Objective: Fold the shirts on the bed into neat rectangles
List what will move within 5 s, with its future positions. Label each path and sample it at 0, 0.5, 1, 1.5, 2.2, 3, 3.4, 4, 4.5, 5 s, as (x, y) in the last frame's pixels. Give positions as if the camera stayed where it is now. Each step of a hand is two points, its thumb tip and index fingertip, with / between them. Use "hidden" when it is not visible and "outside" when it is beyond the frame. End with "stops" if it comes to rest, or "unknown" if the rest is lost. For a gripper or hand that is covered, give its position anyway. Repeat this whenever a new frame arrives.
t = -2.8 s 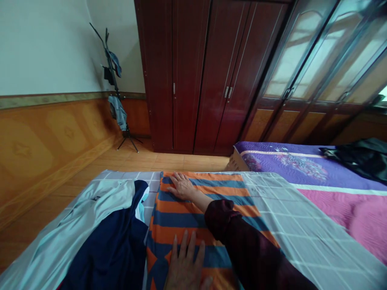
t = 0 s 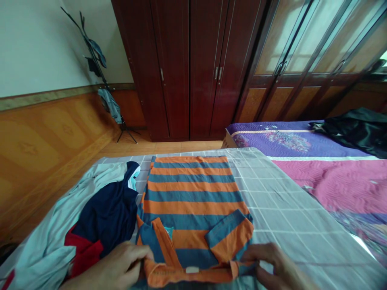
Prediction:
orange and blue striped shirt: (193, 216) (190, 181) (192, 181) (193, 182) (199, 207) (199, 207) (199, 207) (197, 207) (195, 203) (193, 201)
left hand: (143, 249)/(152, 258) (167, 155)/(166, 154) (151, 192)/(145, 194) (153, 199)/(146, 199) (175, 211)/(177, 199) (186, 216)/(182, 194) (179, 207)/(171, 188) (150, 197)/(152, 199) (145, 198)/(148, 198) (153, 191)/(150, 196)
right hand: (250, 250)/(239, 253) (215, 158)/(216, 159) (236, 195)/(244, 200) (244, 190)/(246, 192) (208, 217)/(203, 200) (210, 180)/(212, 170) (193, 189)/(192, 177) (163, 179)/(161, 179) (163, 178)/(161, 180) (163, 176)/(161, 177)

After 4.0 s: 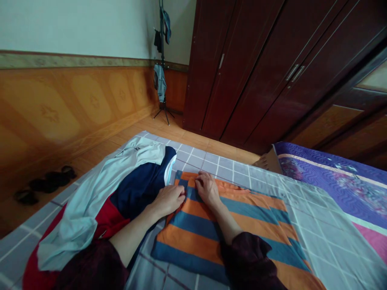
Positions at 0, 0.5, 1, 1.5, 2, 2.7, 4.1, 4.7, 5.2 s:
orange and blue striped shirt: (227, 230) (226, 224) (226, 222) (227, 220) (228, 220) (228, 221) (230, 237) (230, 237) (226, 228)
left hand: (182, 195)/(182, 197) (177, 194)/(179, 194) (188, 191)/(183, 194) (190, 193)/(189, 193) (198, 195)/(194, 190) (192, 209)/(199, 197) (208, 229)/(210, 203) outside/(222, 255) (184, 233)/(188, 210)
right hand: (198, 180)/(195, 179) (198, 179)/(195, 180) (200, 177)/(197, 177) (202, 175)/(200, 175) (207, 175)/(205, 174) (203, 175)/(200, 175) (254, 249)/(259, 226) (249, 256)/(250, 231) (299, 274)/(310, 286)

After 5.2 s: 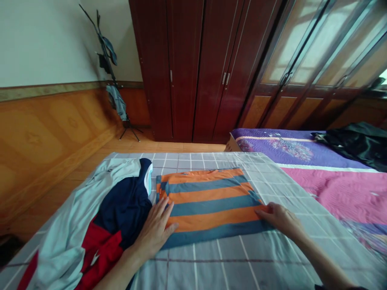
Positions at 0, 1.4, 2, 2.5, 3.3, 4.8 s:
orange and blue striped shirt: (209, 205) (184, 208) stops
left hand: (175, 222)/(174, 203) (155, 211)/(162, 200) (191, 230)/(188, 207) (197, 233)/(194, 207) (196, 234)/(194, 208) (176, 187)/(170, 174)
right hand: (258, 210)/(265, 215) (165, 248)/(160, 249) (182, 195)/(178, 184) (159, 189)/(157, 179) (189, 204)/(186, 186) (215, 250)/(207, 234)

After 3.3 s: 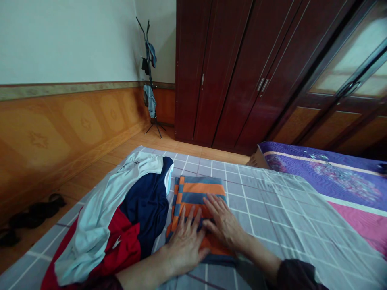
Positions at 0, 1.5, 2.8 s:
orange and blue striped shirt: (200, 216) (200, 216) (219, 218)
left hand: (211, 252)/(211, 221) (194, 193)/(189, 178) (215, 182)/(206, 176)
right hand: (207, 215)/(205, 195) (231, 279)/(224, 257) (262, 259)/(266, 263)

